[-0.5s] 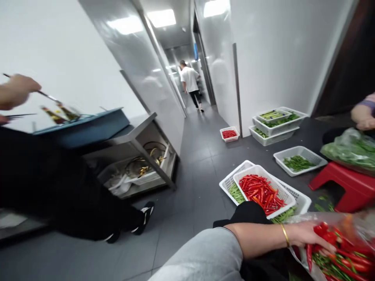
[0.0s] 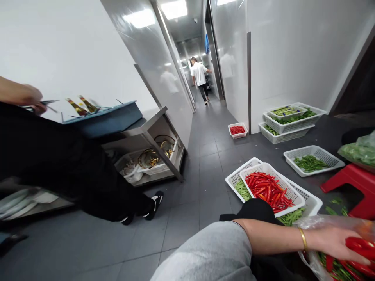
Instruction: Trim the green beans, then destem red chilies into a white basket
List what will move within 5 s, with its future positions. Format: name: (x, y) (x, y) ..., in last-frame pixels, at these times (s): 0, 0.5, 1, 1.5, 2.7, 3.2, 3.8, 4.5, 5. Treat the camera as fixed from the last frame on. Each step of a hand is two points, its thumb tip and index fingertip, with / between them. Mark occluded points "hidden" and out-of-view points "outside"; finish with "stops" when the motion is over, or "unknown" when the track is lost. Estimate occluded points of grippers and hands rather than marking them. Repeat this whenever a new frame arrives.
bunch of red chilies: (354, 250) (334, 251) (323, 247) (334, 248) (322, 240) (343, 255) (316, 230) (323, 244) (327, 246)
left hand: outside/(368, 252) (367, 273)/(361, 269) (350, 265)/(341, 253) (356, 265)/(351, 253) (343, 249)/(339, 244) outside/(364, 271) (332, 235)/(333, 231) (339, 253)/(335, 246) (344, 258)/(350, 250)

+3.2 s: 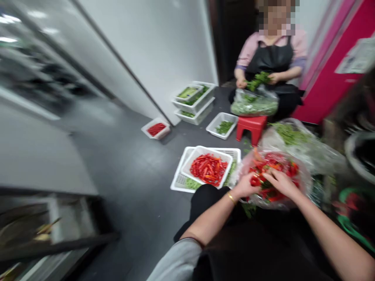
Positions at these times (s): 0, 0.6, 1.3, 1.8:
bunch of red chilies: (255, 181) (240, 179) (246, 184) (248, 184)
left hand: (265, 191)/(265, 181) (246, 176)/(247, 171) (253, 183)/(251, 179) (256, 185)/(257, 176)
right hand: (266, 177)/(268, 181) (272, 171)/(268, 167) (273, 167)/(271, 165) (272, 166)/(271, 168)

